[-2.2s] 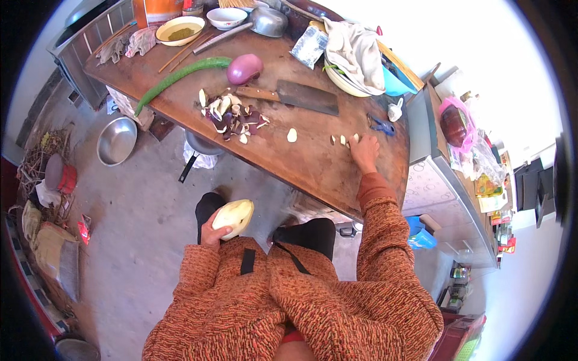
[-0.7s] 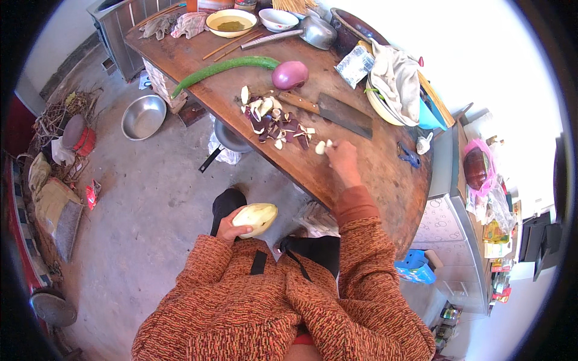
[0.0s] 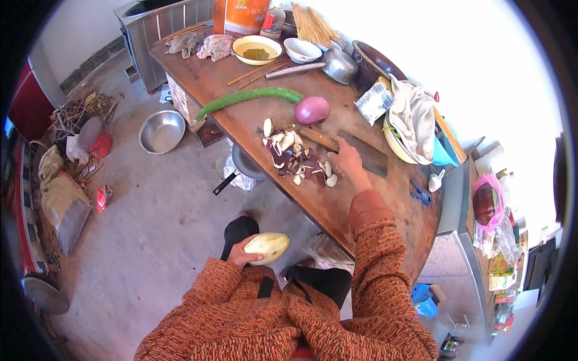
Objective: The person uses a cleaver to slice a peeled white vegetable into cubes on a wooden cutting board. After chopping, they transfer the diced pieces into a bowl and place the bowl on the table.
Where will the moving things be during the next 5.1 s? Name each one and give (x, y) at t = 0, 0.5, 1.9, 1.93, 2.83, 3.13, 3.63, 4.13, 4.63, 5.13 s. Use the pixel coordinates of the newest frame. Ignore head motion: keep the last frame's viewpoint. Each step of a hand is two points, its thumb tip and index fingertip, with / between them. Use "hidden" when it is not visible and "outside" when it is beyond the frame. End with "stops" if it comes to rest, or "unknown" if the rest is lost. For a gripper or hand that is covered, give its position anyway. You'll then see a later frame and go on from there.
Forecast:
peeled white eggplant: (267, 247) (268, 247) (258, 244) (257, 244) (362, 210) (363, 213) (358, 217) (355, 215) (352, 204) (352, 202)
cleaver with wooden handle: (354, 152) (360, 152) (376, 210) (377, 212) (393, 229) (392, 230) (394, 228) (432, 229) (354, 240) (352, 236)
left hand: (261, 258)/(264, 236) (263, 257)/(266, 236) (247, 248)/(250, 231) (246, 248)/(249, 231) (344, 221)/(363, 195) (336, 217)/(366, 199) (349, 234)/(360, 202) (350, 239)/(353, 195) (351, 209)/(341, 185) (352, 206)/(344, 186)
right hand: (331, 153)/(336, 138) (338, 154)/(342, 143) (368, 231)/(369, 217) (370, 233)/(370, 220) (383, 240)/(377, 244) (388, 246)/(386, 245) (388, 246)/(387, 244) (398, 259)/(405, 250) (375, 266)/(375, 250) (372, 262)/(372, 246)

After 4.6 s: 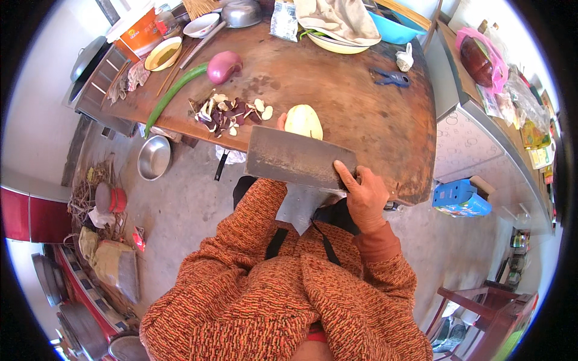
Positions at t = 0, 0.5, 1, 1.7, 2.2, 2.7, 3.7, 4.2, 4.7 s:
peeled white eggplant: (303, 125) (304, 123) (307, 113) (300, 115) (309, 114) (303, 125) (303, 125) (303, 125) (308, 109)
cleaver with wooden handle: (305, 161) (304, 158) (303, 136) (311, 147) (312, 151) (284, 183) (347, 151) (353, 123) (324, 135)
left hand: (302, 130)/(286, 113) (302, 127)/(291, 112) (316, 153)/(306, 127) (308, 153)/(301, 134) (292, 122)/(282, 105) (273, 140)/(305, 146) (244, 113)/(243, 107) (241, 105)/(234, 94) (320, 135)/(302, 106)
right hand: (357, 179)/(339, 161) (352, 176)/(335, 158) (349, 158)/(333, 138) (362, 169)/(345, 150) (366, 174)/(348, 155) (342, 191)/(321, 176) (364, 183)/(354, 158) (389, 174)/(383, 145) (366, 171)/(354, 148)

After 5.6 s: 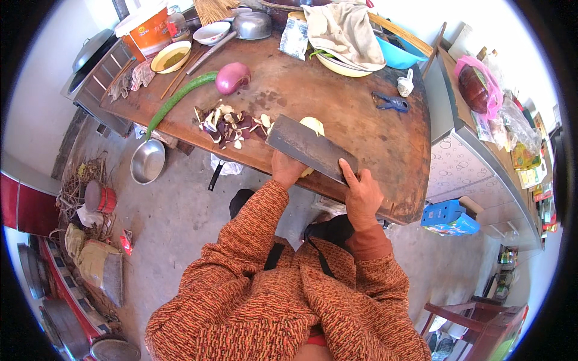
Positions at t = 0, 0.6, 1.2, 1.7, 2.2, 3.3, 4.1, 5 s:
peeled white eggplant: (310, 131) (314, 152) (315, 154) (316, 155) (321, 152) (332, 177) (345, 164) (347, 162)
cleaver with wooden handle: (315, 151) (329, 149) (342, 142) (353, 141) (398, 136) (441, 169) (406, 162) (375, 165)
left hand: (314, 155)/(303, 138) (309, 157)/(297, 131) (283, 123)/(322, 123) (260, 125)/(298, 124) (320, 148)/(298, 124) (328, 195)/(317, 162) (336, 183)/(342, 157) (348, 184)/(340, 154)
right hand: (357, 180)/(344, 159) (349, 181)/(345, 159) (352, 196)/(348, 185) (359, 192)/(357, 175) (389, 189)/(393, 172) (407, 204)/(403, 204) (403, 205)/(418, 181) (392, 210)/(401, 169)

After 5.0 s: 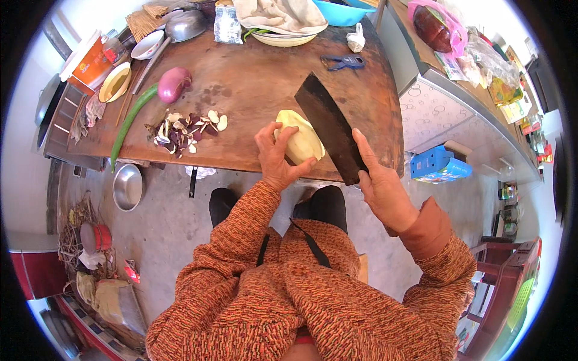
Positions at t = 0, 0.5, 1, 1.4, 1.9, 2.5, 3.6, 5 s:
cleaver with wooden handle: (332, 132) (326, 132) (305, 127) (343, 106) (336, 133) (331, 138) (316, 142) (310, 142)
right hand: (365, 176)/(361, 129) (359, 170)/(350, 123) (332, 169)/(324, 127) (370, 145)/(366, 99) (370, 176)/(367, 126) (367, 185)/(359, 138) (355, 204)/(344, 159) (351, 192)/(336, 145)

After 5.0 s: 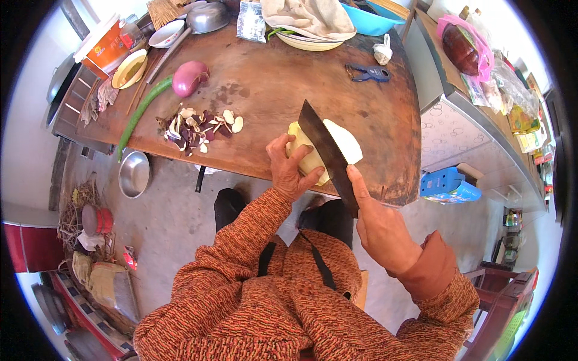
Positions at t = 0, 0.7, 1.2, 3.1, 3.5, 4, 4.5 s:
peeled white eggplant: (308, 153) (307, 152) (309, 151) (311, 150) (315, 150) (310, 153) (284, 146)
cleaver with wooden handle: (330, 158) (323, 139) (330, 159) (343, 123) (370, 131) (373, 142) (353, 150)
left hand: (323, 168)/(310, 147) (310, 157)/(305, 141) (314, 156)/(307, 145) (325, 161)/(299, 130) (316, 171)/(301, 131) (303, 169)/(295, 139) (292, 156)/(269, 150)
right hand: (365, 214)/(357, 166) (354, 175)/(348, 130) (370, 212)/(360, 163) (370, 168)/(376, 122) (386, 182)/(402, 138) (384, 192)/(403, 150) (368, 197)/(385, 154)

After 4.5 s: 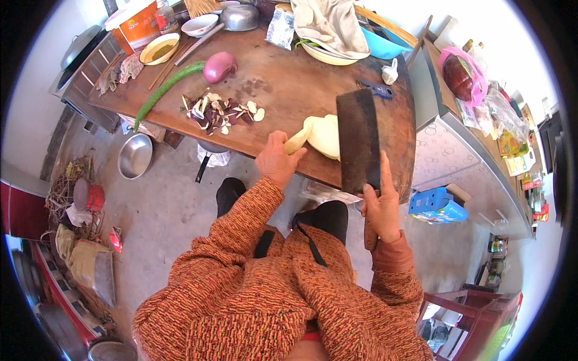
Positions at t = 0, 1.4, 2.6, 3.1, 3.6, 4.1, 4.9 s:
peeled white eggplant: (298, 140) (300, 135) (297, 136) (300, 136) (307, 142) (307, 141) (314, 129)
cleaver with wooden handle: (359, 146) (330, 149) (325, 146) (311, 143) (330, 144) (367, 136) (391, 147)
left hand: (304, 150)/(284, 141) (311, 146)/(297, 151) (312, 146)/(298, 148) (316, 149)/(300, 149) (323, 172)/(301, 157) (321, 170)/(304, 151) (323, 157)/(316, 126)
right hand: (368, 188)/(386, 152) (351, 193)/(355, 149) (355, 186)/(350, 142) (333, 177)/(328, 138) (344, 176)/(354, 142) (374, 164)/(375, 150) (394, 172)/(394, 163)

